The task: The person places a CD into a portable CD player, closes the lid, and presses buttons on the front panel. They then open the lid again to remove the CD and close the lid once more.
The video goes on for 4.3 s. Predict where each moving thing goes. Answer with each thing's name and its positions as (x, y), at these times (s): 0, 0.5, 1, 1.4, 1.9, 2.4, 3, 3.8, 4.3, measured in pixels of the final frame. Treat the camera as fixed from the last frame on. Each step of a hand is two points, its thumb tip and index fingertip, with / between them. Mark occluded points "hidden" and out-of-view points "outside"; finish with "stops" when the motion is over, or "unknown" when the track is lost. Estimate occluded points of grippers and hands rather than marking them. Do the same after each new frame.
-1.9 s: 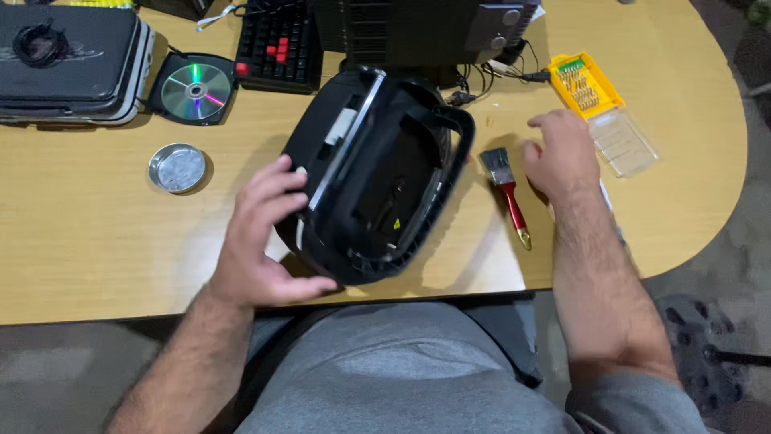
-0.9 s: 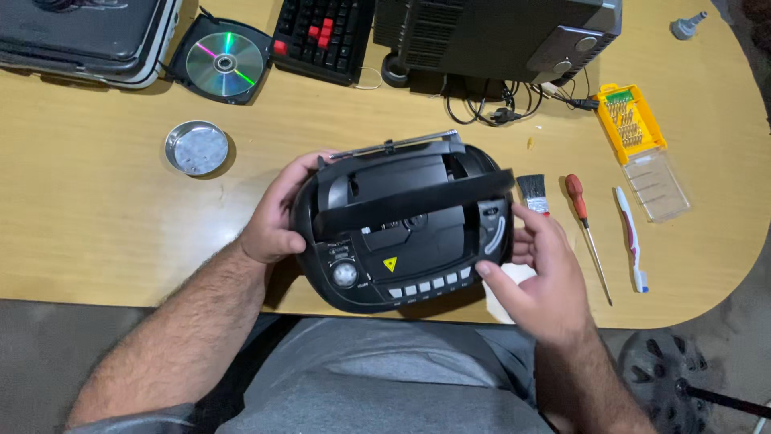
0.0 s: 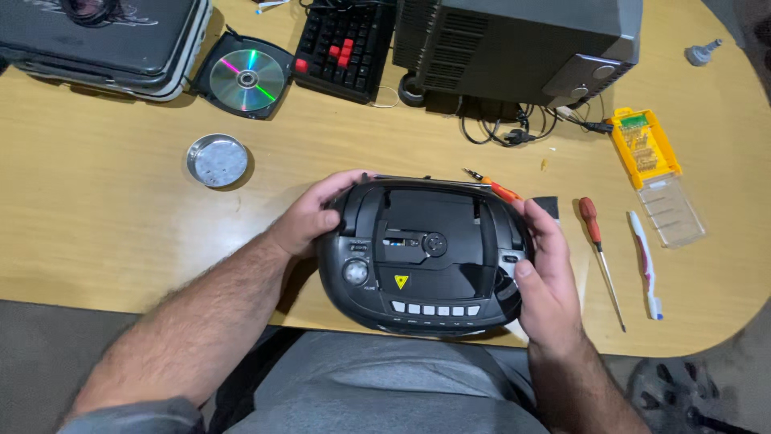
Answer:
CD with printed portrait label: (247, 80) (247, 80) (247, 80) (253, 78) (253, 79) (250, 73) (392, 206) (459, 226) (464, 234)
left hand: (340, 220)/(373, 169) (324, 145)/(338, 123) (259, 101)/(257, 59) (257, 120)/(252, 57) (261, 107)/(248, 59) (261, 100)/(248, 45) (361, 273)/(414, 117) (449, 286)/(486, 149) (455, 309)/(459, 200)
right hand: (519, 264)/(529, 207) (551, 203)/(560, 168) (542, 198)/(553, 170) (542, 198)/(553, 168) (534, 199)/(545, 168) (533, 199)/(543, 167) (477, 324)/(497, 239) (455, 294)/(463, 226) (454, 308)/(465, 244)

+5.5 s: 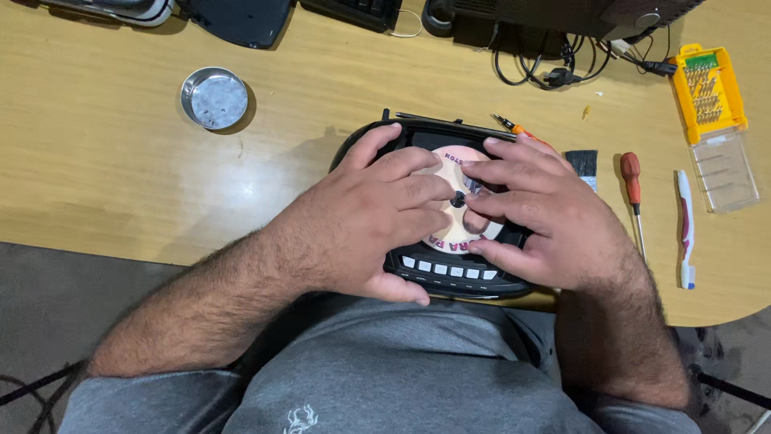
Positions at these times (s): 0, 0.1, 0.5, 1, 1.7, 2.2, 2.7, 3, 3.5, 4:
black CD player lid: (241, 18) (241, 18) (241, 18) outside outside (463, 177) (463, 184) (464, 192) (456, 197) (455, 193)
left hand: (427, 305)/(438, 226) (426, 307)/(435, 228) (376, 192)/(396, 137) (279, 48)/(264, 41) (172, 10)/(155, 28) (490, 315)/(469, 299) (423, 274)/(426, 122) (422, 258)/(432, 140) (408, 262)/(422, 142) (406, 253)/(421, 138)
right hand: (470, 245)/(468, 210) (470, 245)/(467, 210) (543, 221)/(554, 190) (611, 180)/(587, 181) (627, 172)/(615, 166) (473, 301)/(558, 113) (478, 275)/(496, 138) (480, 274)/(491, 147) (473, 273)/(485, 159) (472, 273)/(489, 163)

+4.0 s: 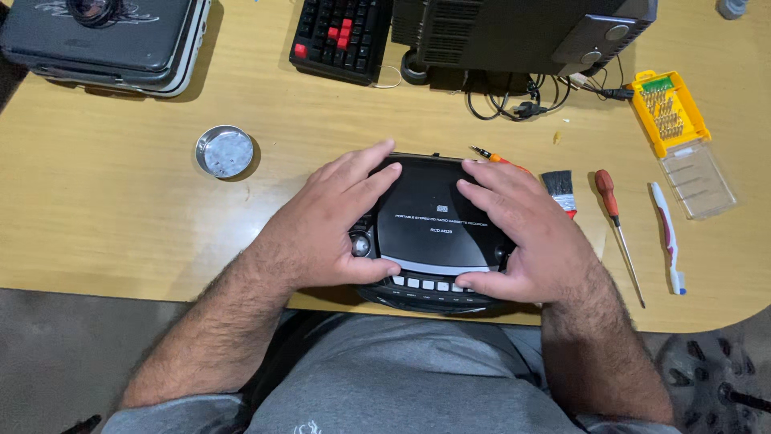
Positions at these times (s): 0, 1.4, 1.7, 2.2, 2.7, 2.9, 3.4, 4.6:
black CD player lid: (438, 216) (438, 219) (428, 221) (422, 220) (421, 220) (419, 221) (432, 212) (441, 209)
left hand: (395, 271)/(399, 169) (392, 276)/(392, 159) (386, 274)/(388, 157) (383, 276)/(385, 158) (384, 275)/(379, 148) (385, 278)/(386, 165) (391, 271)/(395, 154) (397, 270)/(411, 158)
right hand: (456, 285)/(458, 185) (453, 275)/(457, 185) (387, 282)/(367, 193) (390, 282)/(378, 195) (395, 281)/(387, 169) (404, 281)/(392, 170) (481, 285)/(462, 178) (473, 285)/(481, 174)

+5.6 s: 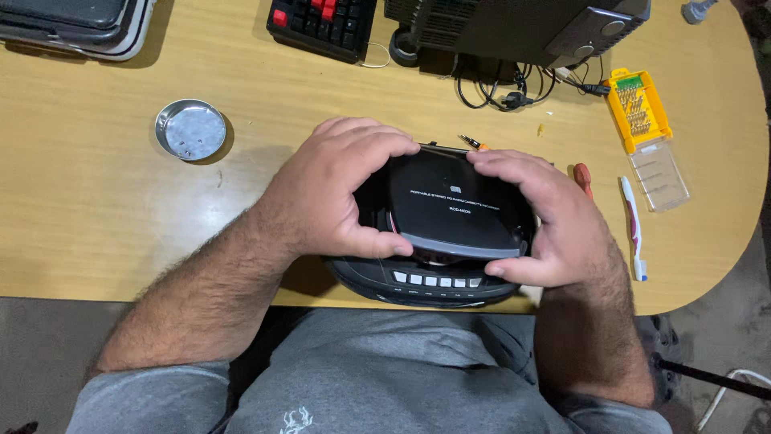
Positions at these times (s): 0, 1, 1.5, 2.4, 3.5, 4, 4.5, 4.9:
left hand: (413, 253)/(417, 150) (376, 181)/(398, 152) (389, 199)/(405, 147) (388, 166)/(399, 149) (358, 160)/(381, 160) (353, 162)/(376, 160) (364, 163)/(382, 154) (368, 173)/(384, 158)
right hand: (485, 269)/(479, 166) (512, 240)/(465, 182) (495, 232)/(472, 190) (495, 213)/(477, 185) (499, 195)/(481, 177) (510, 199)/(479, 174) (484, 197)/(480, 171) (482, 221)/(479, 181)

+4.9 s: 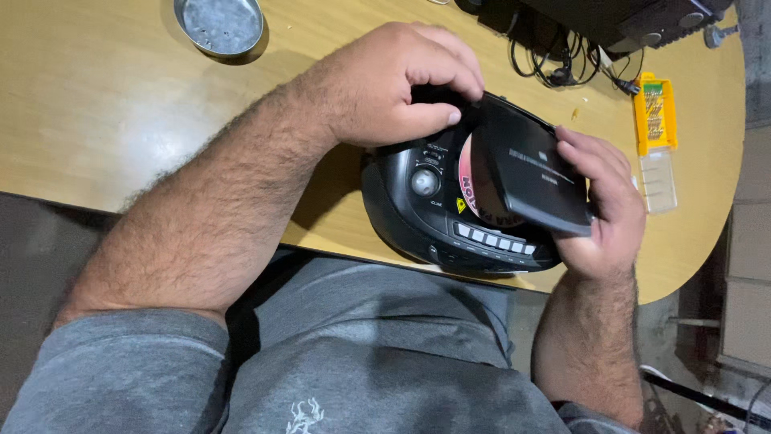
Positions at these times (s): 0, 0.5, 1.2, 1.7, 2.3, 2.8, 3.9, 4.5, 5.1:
black CD player lid: (537, 166) (534, 164) (527, 163) (528, 162) (539, 157) (538, 167) (553, 164) (548, 164) (562, 176)
left hand: (455, 113)/(479, 100) (453, 110)/(486, 91) (454, 110)/(465, 106) (460, 108)/(477, 103) (463, 125)/(483, 83) (499, 267)/(539, 116) (507, 230)/(584, 87) (534, 222)/(552, 119) (535, 246)/(566, 125)
right hand: (555, 191)/(558, 149) (557, 239)/(554, 156) (565, 238)/(559, 164) (566, 234)/(556, 169) (559, 197)/(560, 142) (564, 186)/(572, 163) (576, 205)/(586, 195) (566, 206)/(580, 198) (593, 225)/(590, 180)

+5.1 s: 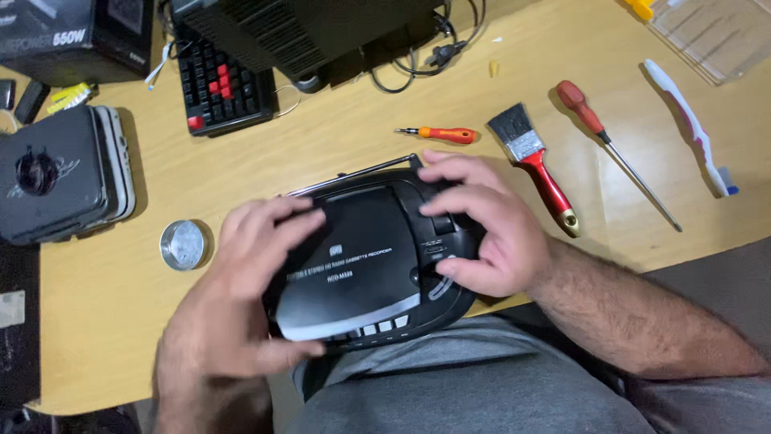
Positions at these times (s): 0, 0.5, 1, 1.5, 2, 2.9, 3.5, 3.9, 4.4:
black CD player lid: (345, 262) (356, 261) (362, 255) (367, 254) (363, 257) (356, 255) (345, 223) (330, 163) (313, 142)
left hand: (326, 355)/(321, 216) (366, 358)/(362, 205) (359, 338)/(367, 201) (372, 330)/(364, 212) (361, 339)/(367, 217) (364, 329)/(356, 210) (254, 365)/(223, 186) (266, 209)/(263, 196) (257, 206)/(267, 220)
right hand: (441, 264)/(424, 212) (435, 260)/(423, 209) (438, 262)/(427, 206) (442, 264)/(427, 207) (435, 267)/(425, 205) (421, 318)/(388, 175) (436, 288)/(382, 132) (419, 154)/(364, 145) (389, 146)/(383, 153)

